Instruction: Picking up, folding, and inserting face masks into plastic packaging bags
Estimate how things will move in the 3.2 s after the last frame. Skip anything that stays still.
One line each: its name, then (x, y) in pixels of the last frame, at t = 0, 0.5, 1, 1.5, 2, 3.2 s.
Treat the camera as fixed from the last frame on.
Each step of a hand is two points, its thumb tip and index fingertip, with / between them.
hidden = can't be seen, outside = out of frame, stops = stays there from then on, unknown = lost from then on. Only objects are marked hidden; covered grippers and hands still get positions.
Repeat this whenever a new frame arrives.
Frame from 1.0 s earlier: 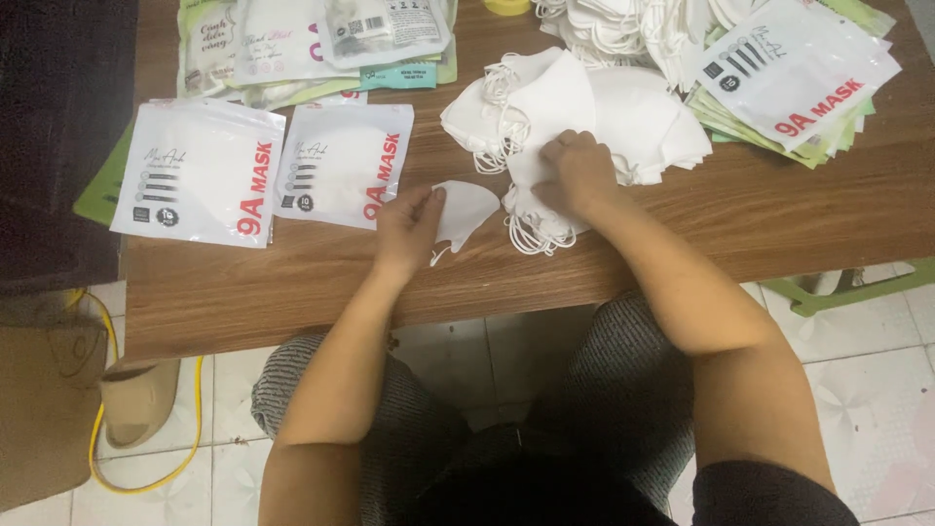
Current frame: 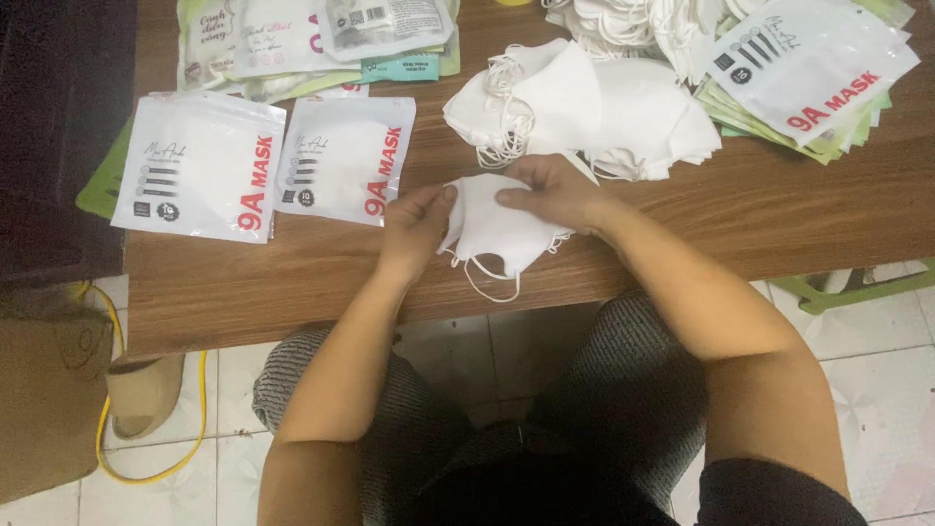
white folded face mask: (501, 222) (494, 229) (490, 227) (461, 203) (456, 198) hidden
white folded face mask: (561, 89) (561, 89) (561, 89) (561, 88) (570, 71) (467, 211)
left hand: (450, 194)/(457, 193) (458, 197)/(467, 197) (466, 196)/(473, 194) (426, 182)/(417, 211) (423, 179)/(416, 207) (436, 184)/(444, 192)
right hand: (500, 196)/(496, 192) (488, 205)/(490, 199) (491, 198)/(489, 194) (567, 121)/(606, 62) (621, 62)/(621, 59) (476, 191)/(484, 157)

